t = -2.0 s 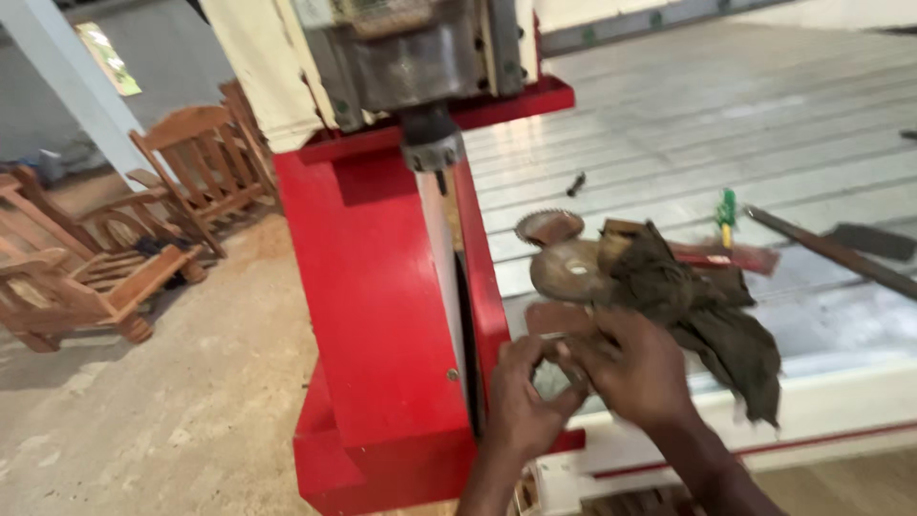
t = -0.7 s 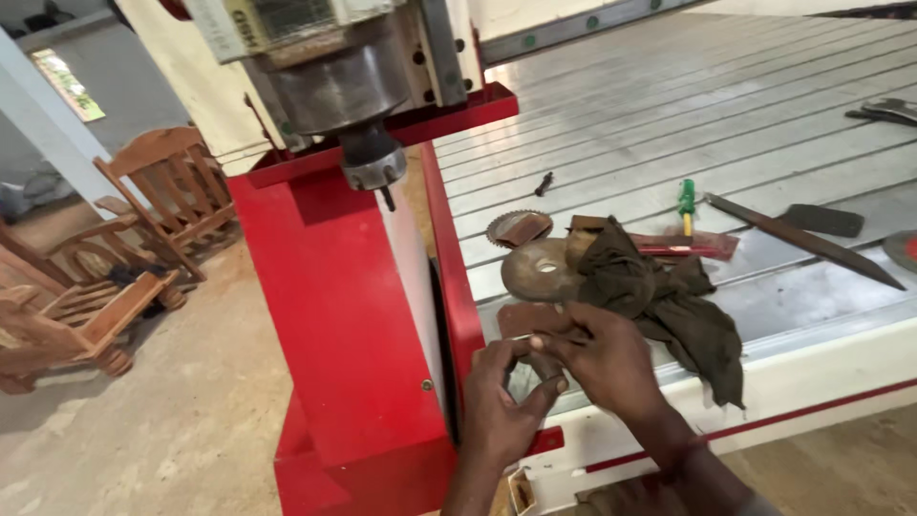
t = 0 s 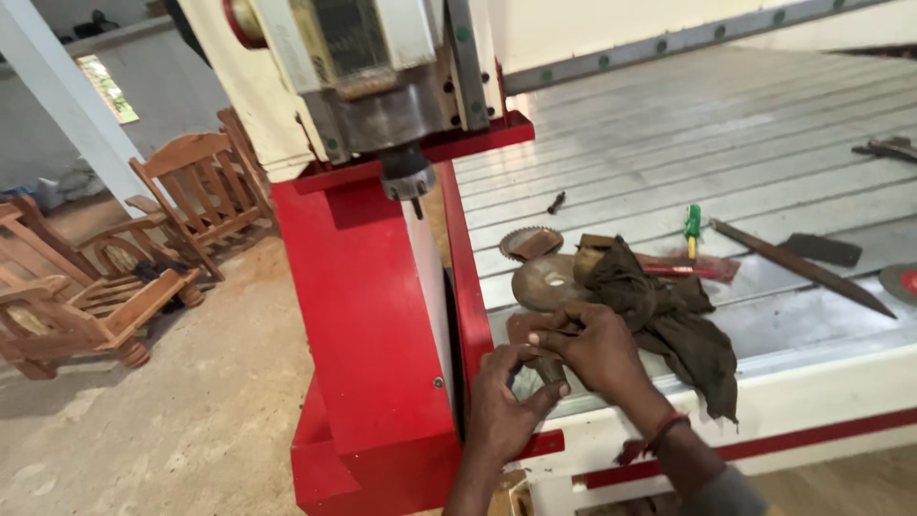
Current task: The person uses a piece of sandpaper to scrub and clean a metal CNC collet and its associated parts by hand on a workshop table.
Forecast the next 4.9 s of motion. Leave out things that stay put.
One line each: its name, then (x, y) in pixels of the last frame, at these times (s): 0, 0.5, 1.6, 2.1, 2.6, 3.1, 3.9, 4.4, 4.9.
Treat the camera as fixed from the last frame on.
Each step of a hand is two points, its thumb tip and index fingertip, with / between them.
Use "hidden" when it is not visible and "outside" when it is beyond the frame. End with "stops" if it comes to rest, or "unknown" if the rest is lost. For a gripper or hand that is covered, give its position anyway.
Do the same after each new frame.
metal collet: (549, 370) (514, 352) (502, 351) (509, 352) (523, 360) stops
folded brown sandpaper: (556, 335) (582, 313) (560, 357) (581, 323) (577, 324) stops
left hand: (565, 392)/(538, 358) (532, 368)/(505, 335) (520, 362)/(495, 339) (526, 369)/(502, 333) (537, 378)/(515, 340) stops
right hand: (536, 336)/(552, 331) (579, 295)/(581, 309) (554, 359)/(552, 355) (577, 317)/(574, 315) (572, 322)/(570, 319) stops

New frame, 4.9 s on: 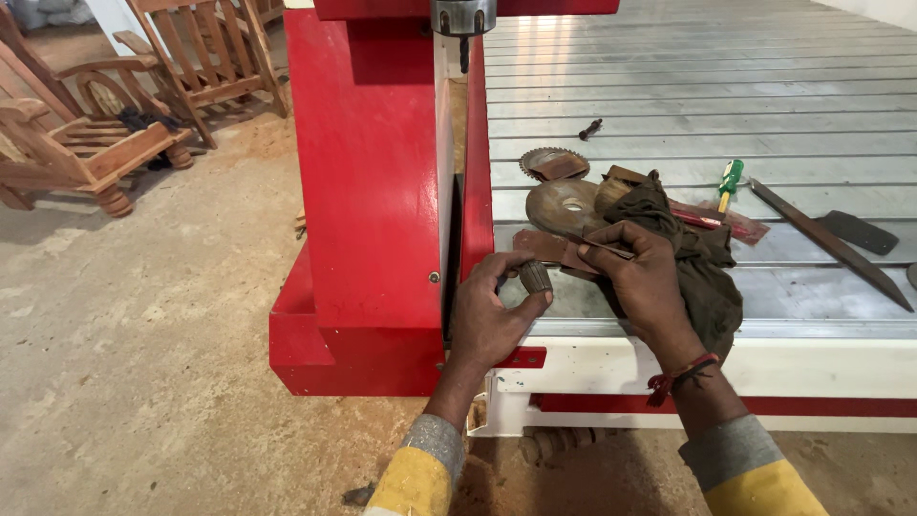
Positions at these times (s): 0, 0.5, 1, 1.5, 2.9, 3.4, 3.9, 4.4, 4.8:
metal collet: (536, 278) (535, 278) (539, 279) (516, 265) (529, 271) stops
folded brown sandpaper: (591, 253) (591, 255) (593, 253) (594, 248) (576, 256) (574, 274) (574, 274) (574, 274) (566, 258)
dark olive rag: (692, 261) (692, 261) (692, 261) (692, 261) (692, 261) (657, 226) (666, 244) (642, 248) (689, 269)
left hand: (549, 297)/(529, 258) (549, 297)/(531, 257) (551, 300)/(533, 261) (534, 284)/(518, 247) (546, 289)/(527, 255) stops

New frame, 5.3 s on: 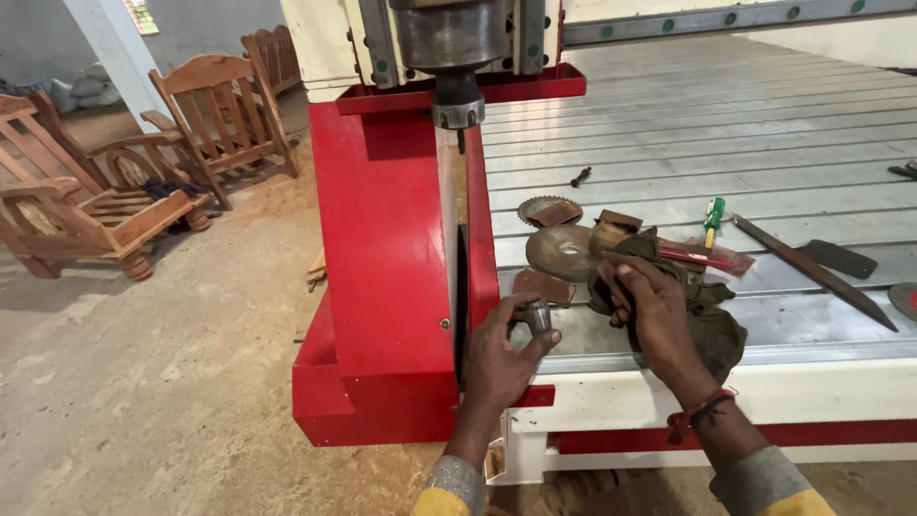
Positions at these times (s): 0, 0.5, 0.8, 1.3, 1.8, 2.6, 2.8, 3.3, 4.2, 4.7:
folded brown sandpaper: (613, 287) (597, 295) (597, 303) (582, 318) (583, 320) (577, 311) (582, 299) (628, 286) (594, 305) (590, 307)
left hand: (558, 334)/(535, 296) (563, 331)/(540, 302) (570, 339)/(545, 302) (577, 347)/(550, 303) (569, 344)/(548, 305) (573, 347)/(551, 308) stops
right hand: (623, 270)/(604, 261) (596, 283)/(590, 282) (593, 293)/(590, 289) (571, 312)/(569, 309) (572, 310)/(569, 315) (567, 309)/(569, 311) (589, 295)/(581, 289) (624, 279)/(604, 272) (565, 317)/(566, 301) (562, 318)/(559, 303)

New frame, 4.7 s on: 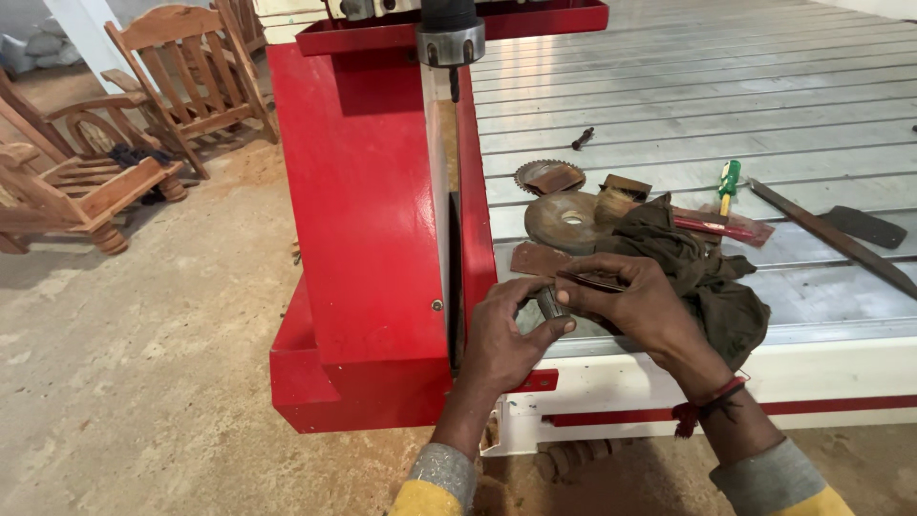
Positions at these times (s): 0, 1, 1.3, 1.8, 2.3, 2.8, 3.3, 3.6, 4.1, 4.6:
right hand: (563, 294)/(559, 278) (570, 294)/(572, 293) (572, 294)/(567, 280) (568, 292)/(565, 280) (568, 295)/(571, 287) (570, 295)/(571, 287) (568, 292)/(570, 285) (567, 296)/(571, 289) (567, 290)/(569, 280) (561, 296)/(562, 284)

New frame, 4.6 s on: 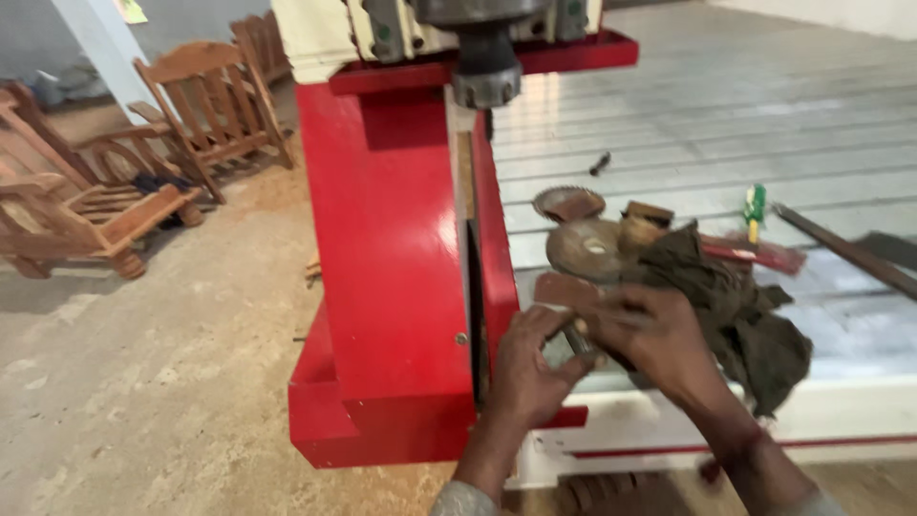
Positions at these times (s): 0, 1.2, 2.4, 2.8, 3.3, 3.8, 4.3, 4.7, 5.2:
folded brown sandpaper: (619, 315) (614, 313) (608, 318) (607, 319) (607, 319) (612, 344) (606, 321) (610, 343) (601, 322)
left hand: (599, 367)/(580, 320) (597, 366)/(579, 317) (588, 368)/(566, 321) stops

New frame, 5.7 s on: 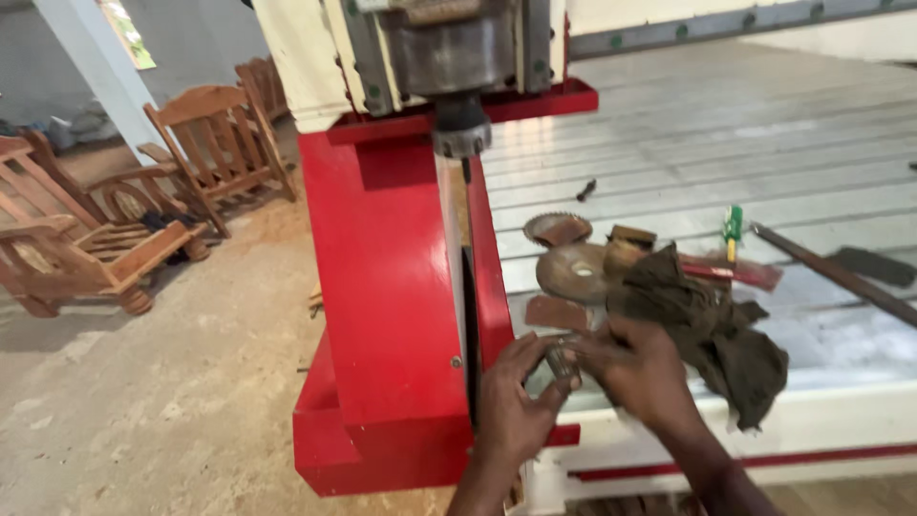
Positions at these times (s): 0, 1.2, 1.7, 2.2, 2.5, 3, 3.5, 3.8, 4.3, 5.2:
folded brown sandpaper: (602, 348) (604, 358) (592, 339) (591, 336) (588, 340) (600, 367) (582, 343) (579, 337) stops
right hand: (570, 358)/(582, 354) (567, 352)/(584, 355) (568, 350)/(585, 351) (563, 352)/(579, 355) (559, 356)/(573, 358) (563, 360)/(578, 361) (557, 352)/(564, 343) (554, 345)/(556, 335) (566, 348)/(579, 346) (565, 351)/(574, 345)

